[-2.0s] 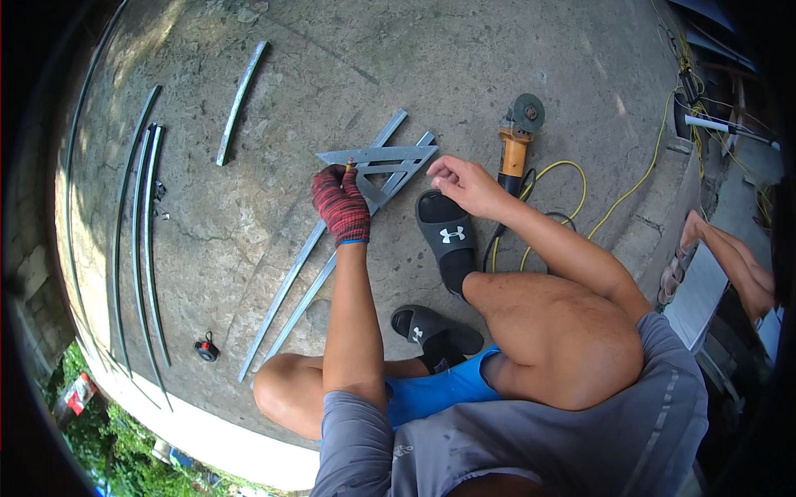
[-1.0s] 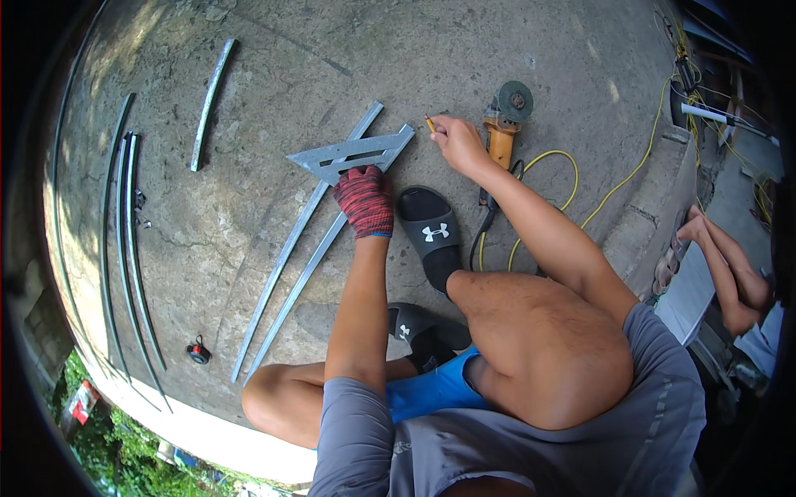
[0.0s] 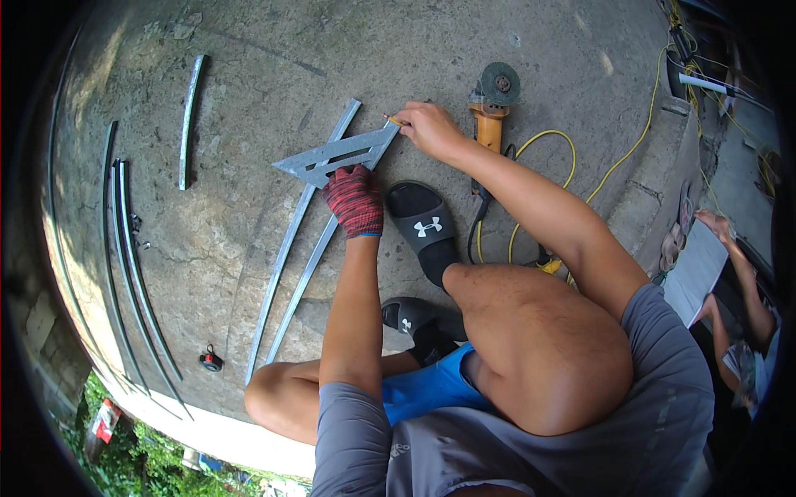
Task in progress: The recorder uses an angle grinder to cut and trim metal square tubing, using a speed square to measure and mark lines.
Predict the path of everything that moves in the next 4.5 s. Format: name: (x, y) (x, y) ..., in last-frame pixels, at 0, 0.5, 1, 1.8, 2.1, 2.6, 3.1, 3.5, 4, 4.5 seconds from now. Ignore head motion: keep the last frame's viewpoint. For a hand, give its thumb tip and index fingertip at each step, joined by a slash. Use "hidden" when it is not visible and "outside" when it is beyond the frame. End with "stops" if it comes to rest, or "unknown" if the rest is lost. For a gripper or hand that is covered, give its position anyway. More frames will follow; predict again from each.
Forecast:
metal speed square: (336, 158) (337, 159) (338, 158) (337, 159) (308, 148) (304, 139) stops
short yellow pencil: (394, 121) (396, 105) (401, 107) (412, 97) (399, 85) (367, 89) (361, 99) (359, 99) (370, 76) (356, 89)
left hand: (370, 175)/(361, 175) (370, 174)/(362, 174) (372, 175)/(363, 173) (370, 174)/(361, 173) (348, 161)/(338, 162) (336, 155)/(329, 156) stops
right hand: (401, 130)/(398, 123) (392, 106)/(398, 98) (397, 109)/(402, 104) (409, 101)/(413, 96) (396, 87)/(400, 83) (372, 93)/(370, 83) (369, 108)/(366, 100) (368, 108)/(366, 100) (365, 83)/(368, 74) (353, 88)/(355, 85)

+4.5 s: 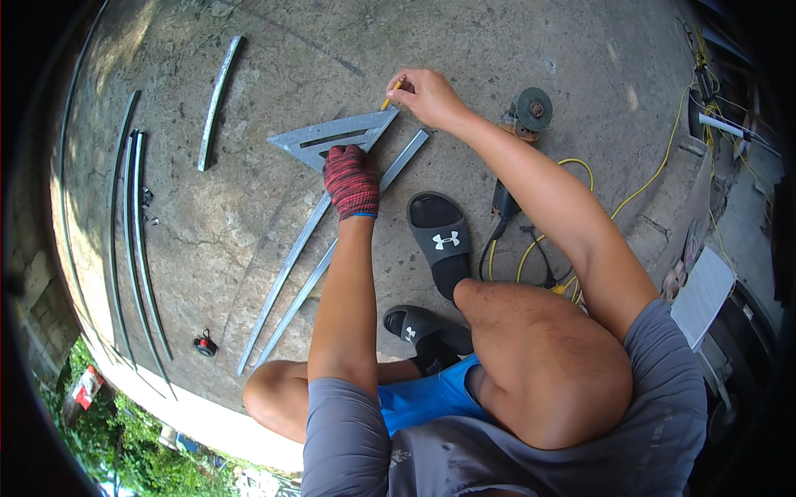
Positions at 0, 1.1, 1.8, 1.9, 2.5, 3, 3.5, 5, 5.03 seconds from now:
metal speed square: (332, 137) (332, 135) (338, 100) (363, 66) (394, 39) (398, 41) (341, 131) (371, 166) (370, 168)
short yellow pencil: (392, 94) (420, 80) (413, 90) (440, 66) (475, 51) (481, 52) (418, 97) (392, 93) (388, 95)
long square metal tube: (310, 224) (310, 224) (310, 224) (310, 224) (306, 193) (297, 241) (306, 236) stops
left hand: (363, 159)/(359, 157) (362, 158)/(356, 157) (352, 149)/(343, 137) (336, 159)/(318, 145) (333, 180)/(318, 162) (327, 184)/(318, 163) (294, 182)/(274, 172) (345, 170)/(344, 136) (344, 170)/(344, 136)
right hand: (389, 93)/(391, 90) (414, 76)/(419, 75) (392, 106)/(399, 104) (413, 80)/(419, 81) (446, 54)/(447, 57) (450, 57)/(452, 56) (408, 100)/(401, 97) (395, 99)/(393, 90) (394, 101)/(390, 90)

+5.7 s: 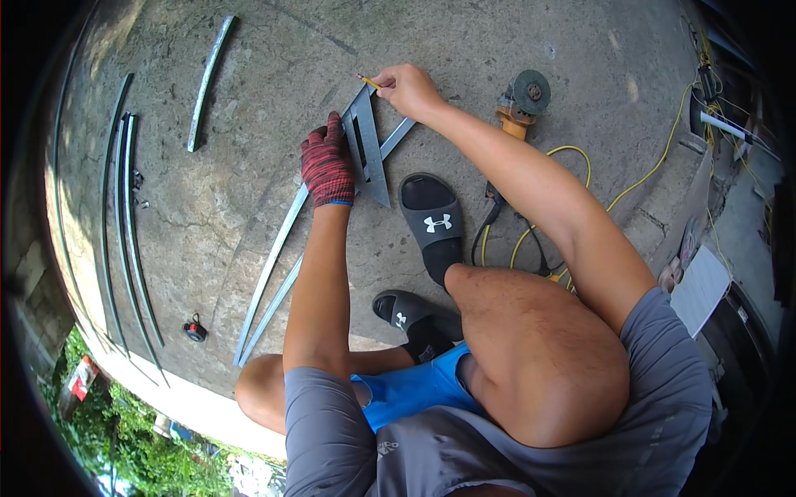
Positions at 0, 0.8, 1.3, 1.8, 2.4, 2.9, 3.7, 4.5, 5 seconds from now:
metal speed square: (362, 143) (363, 142) (363, 144) (364, 143) (364, 143) (364, 143) (358, 147) (465, 100) (486, 77)
short yellow pencil: (369, 82) (368, 81) (381, 80) (378, 96) (379, 88) (393, 91) (417, 95) (522, 92) (542, 75)
long square metal tube: (296, 268) (296, 268) (296, 268) (296, 268) (296, 268) (296, 268) (296, 268) (312, 248) (299, 252)
left hand: (335, 144)/(334, 115) (335, 137)/(337, 109) (336, 136)/(337, 108) (337, 136)/(337, 108) (336, 135)/(337, 107) (337, 136)/(337, 107) (332, 139)/(332, 119) (359, 190)/(346, 175) (356, 185)/(342, 168)
right hand: (378, 92)/(374, 83) (377, 89)/(375, 80) (377, 83)/(375, 75) (381, 107)/(374, 98) (385, 100)/(378, 91) (383, 94)/(375, 84) (417, 93)/(416, 91) (488, 87)/(489, 92) (522, 61)/(513, 59)

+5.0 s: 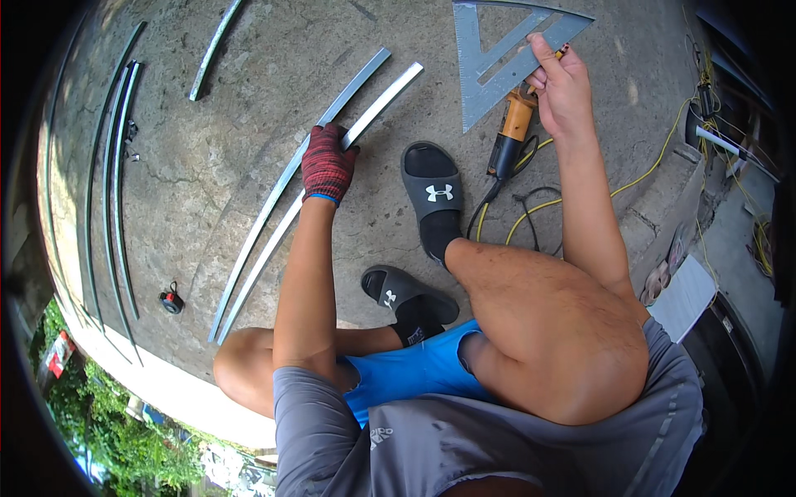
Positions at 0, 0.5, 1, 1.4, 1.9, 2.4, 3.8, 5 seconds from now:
metal speed square: (504, 52) (438, 87) (388, 121) (390, 125) (381, 132) (383, 132) (374, 147) (377, 147)
short yellow pencil: (557, 56) (489, 83) (413, 107) (440, 85) (416, 64) (400, 72) (385, 88) (403, 92)
long square metal tube: (296, 205) (304, 201) (311, 194) stops
left hand: (357, 151)/(345, 134) (352, 149)/(346, 134) (364, 124)/(369, 91) (364, 126)/(369, 95) (351, 131)/(358, 101) (354, 124)/(359, 94) (346, 139)/(353, 109) (348, 136)/(355, 108)
right hand: (539, 41)/(531, 39) (462, 73)/(467, 82) (388, 113)/(396, 119) (423, 87)/(420, 91) (422, 71)/(417, 63) (409, 81)/(407, 72) (394, 98)/(391, 89) (401, 96)/(399, 86)

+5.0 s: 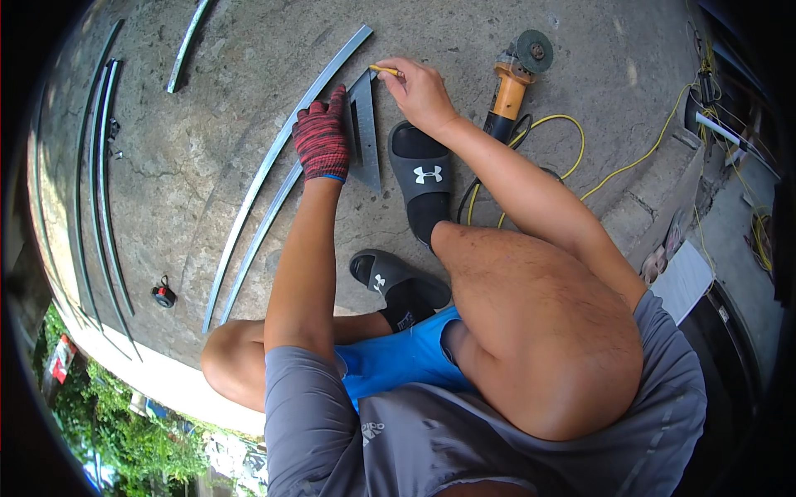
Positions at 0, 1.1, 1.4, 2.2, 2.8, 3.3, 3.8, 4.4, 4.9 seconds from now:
metal speed square: (361, 128) (359, 132) (361, 129) (348, 131) (337, 133) (382, 133) (471, 14) (353, 84) (345, 76)
short yellow pencil: (386, 70) (379, 81) (387, 74) (384, 75) (425, 71) (430, 92) (506, 46) (390, 121) (443, 87)
long square metal tube: (287, 184) (287, 184) (287, 184) (287, 184) (287, 184) (287, 184) (276, 207) (296, 173) (296, 173)
right hand: (383, 74)/(381, 64) (382, 88)/(376, 77) (388, 77)/(382, 68) (384, 79)/(379, 69) (411, 61)/(413, 62) (426, 111)/(421, 94) (479, 36)/(476, 38) (364, 122)/(370, 124) (438, 62)/(422, 63)

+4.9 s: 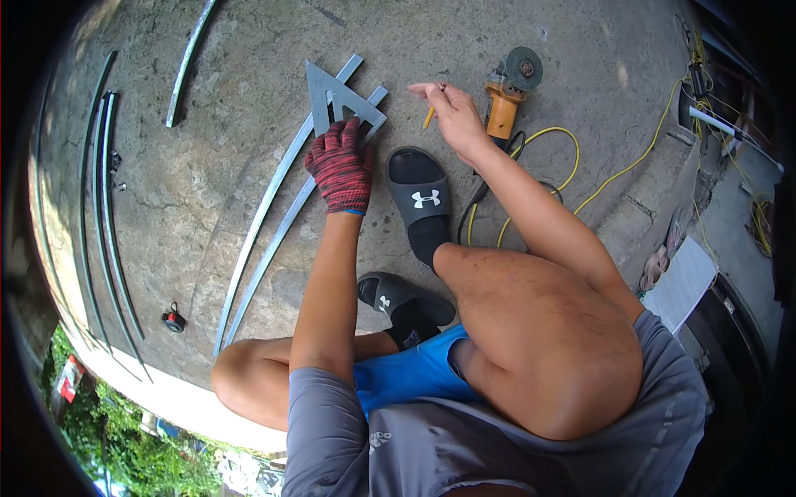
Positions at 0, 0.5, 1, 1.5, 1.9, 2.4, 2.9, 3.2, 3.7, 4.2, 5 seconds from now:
metal speed square: (336, 106) (330, 96) (333, 95) (334, 96) (335, 94) (330, 96) (343, 67) (405, 2) (398, 10) (313, 88) (304, 72)
short yellow pencil: (432, 112) (405, 85) (398, 98) (396, 101) (404, 113) (399, 105) (416, 82) (498, 3) (476, 15) (366, 89) (388, 63)
long square metal tube: (277, 178) (277, 178) (277, 178) (277, 178) (277, 178) (277, 178) (277, 178) (267, 193) stops
left hand: (362, 147)/(346, 121) (360, 134)/(361, 123) (366, 138)/(366, 126) (367, 137)/(367, 125) (368, 136)/(367, 126) (364, 133)/(363, 125) (354, 128)/(340, 115) (311, 133)/(298, 118) (318, 135)/(305, 114) (318, 129)/(296, 106) (329, 111)/(325, 101)
right hand: (425, 87)/(410, 88) (408, 85)/(401, 83) (400, 100)/(392, 93) (398, 105)/(390, 94) (407, 112)/(400, 106) (401, 103)/(396, 97) (389, 93)/(398, 91) (472, 1)/(461, 4) (451, 16)/(441, 16) (349, 99)/(351, 103) (387, 43)/(379, 46)

